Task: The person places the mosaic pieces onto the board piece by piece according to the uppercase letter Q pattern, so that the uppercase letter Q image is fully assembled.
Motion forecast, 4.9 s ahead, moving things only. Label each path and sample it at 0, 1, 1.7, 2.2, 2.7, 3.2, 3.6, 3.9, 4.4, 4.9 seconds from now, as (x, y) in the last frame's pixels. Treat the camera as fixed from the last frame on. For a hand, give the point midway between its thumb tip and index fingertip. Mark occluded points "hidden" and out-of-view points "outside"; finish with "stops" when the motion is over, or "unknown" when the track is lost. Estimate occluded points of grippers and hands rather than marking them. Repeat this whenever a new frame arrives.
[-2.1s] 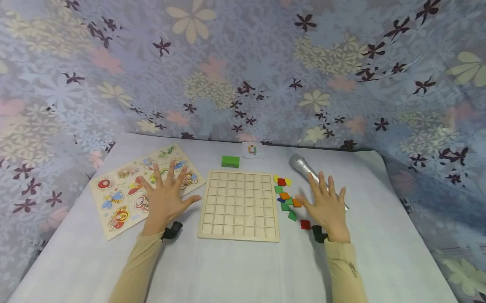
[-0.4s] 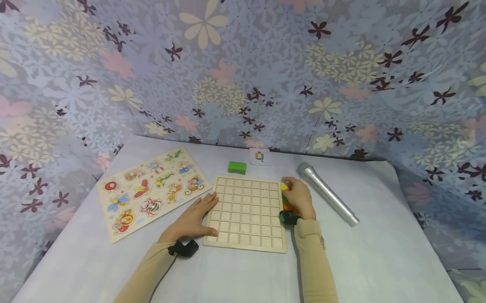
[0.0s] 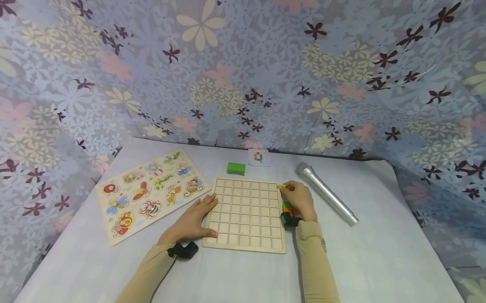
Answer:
yellow quarter-circle tile: (281, 186) (238, 190) stops
yellow quarter-circle tile: (295, 192) (295, 192) (295, 192) (295, 192) (295, 193) (295, 185) (283, 183) (274, 184) (256, 191) (254, 191)
right hand: (287, 187) (244, 185) (254, 184) (301, 190) (298, 191) (298, 185) (291, 181) (283, 179) (262, 185) (260, 187)

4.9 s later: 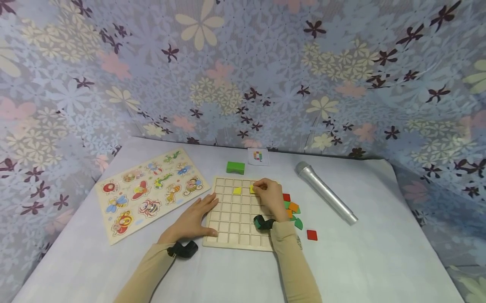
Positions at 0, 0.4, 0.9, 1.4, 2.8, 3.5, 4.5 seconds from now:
red square tile: (286, 198) (286, 198) (286, 198) (286, 197) (285, 193) (261, 183) (246, 190)
right hand: (259, 186) (259, 191) (293, 190) (289, 194) (291, 191) (270, 181) (252, 188)

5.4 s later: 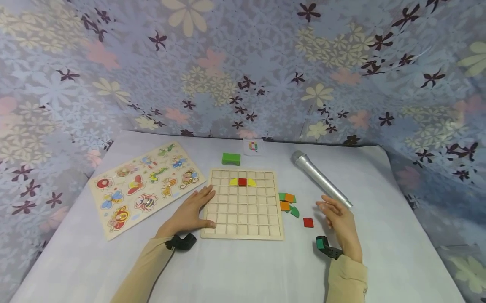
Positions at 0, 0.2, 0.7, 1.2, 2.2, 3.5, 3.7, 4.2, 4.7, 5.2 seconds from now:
red square tile: (308, 222) (308, 222) (303, 211) (303, 206) (296, 191) (296, 191) (296, 191) (292, 190) (257, 191) (242, 206)
right hand: (321, 200) (318, 213) (311, 208) (310, 209) (303, 191) (304, 190) (304, 190) (301, 190) (267, 190) (251, 201)

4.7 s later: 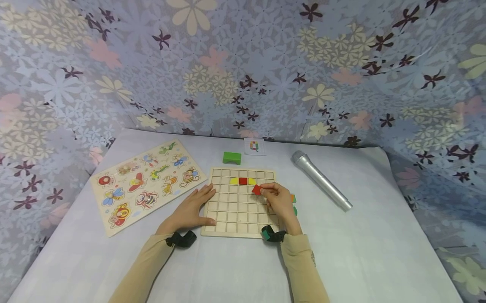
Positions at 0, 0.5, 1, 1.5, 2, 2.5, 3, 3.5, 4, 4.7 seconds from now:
red square tile: (257, 190) (243, 206) stops
light green square tile: (282, 196) (282, 196) (282, 196) (282, 196) (282, 196) (282, 196) (282, 196) (285, 186) (252, 188) (251, 190)
orange square tile: (293, 198) (293, 198) (293, 198) (291, 197) (289, 196) (289, 194) (278, 198) (270, 198) stops
right hand: (267, 190) (252, 201) (250, 205) (276, 189) (296, 196) (297, 195) (299, 194) (292, 183) (261, 185) (265, 192)

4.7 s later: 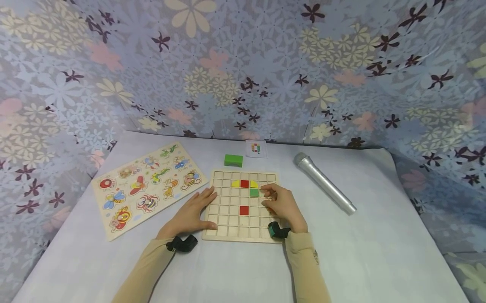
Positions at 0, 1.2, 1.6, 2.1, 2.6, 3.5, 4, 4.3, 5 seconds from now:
light green square tile: hidden (314, 205) (308, 203) (303, 197) (290, 190) (253, 202) stops
right hand: (267, 194) (319, 190) (314, 197) (307, 195) (294, 189) (260, 199) (272, 193) (312, 188) (297, 202)

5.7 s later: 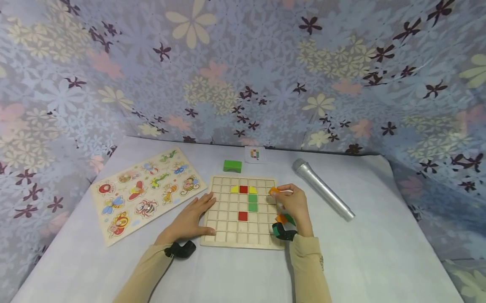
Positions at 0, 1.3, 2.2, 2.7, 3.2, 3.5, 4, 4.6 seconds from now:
orange square tile: (281, 219) (281, 219) (277, 207) (251, 199) (234, 206) stops
orange square tile: (274, 191) (234, 198) stops
right hand: (279, 191) (271, 194) (283, 205) (260, 197) (241, 207) (238, 207) (281, 197) (292, 204)

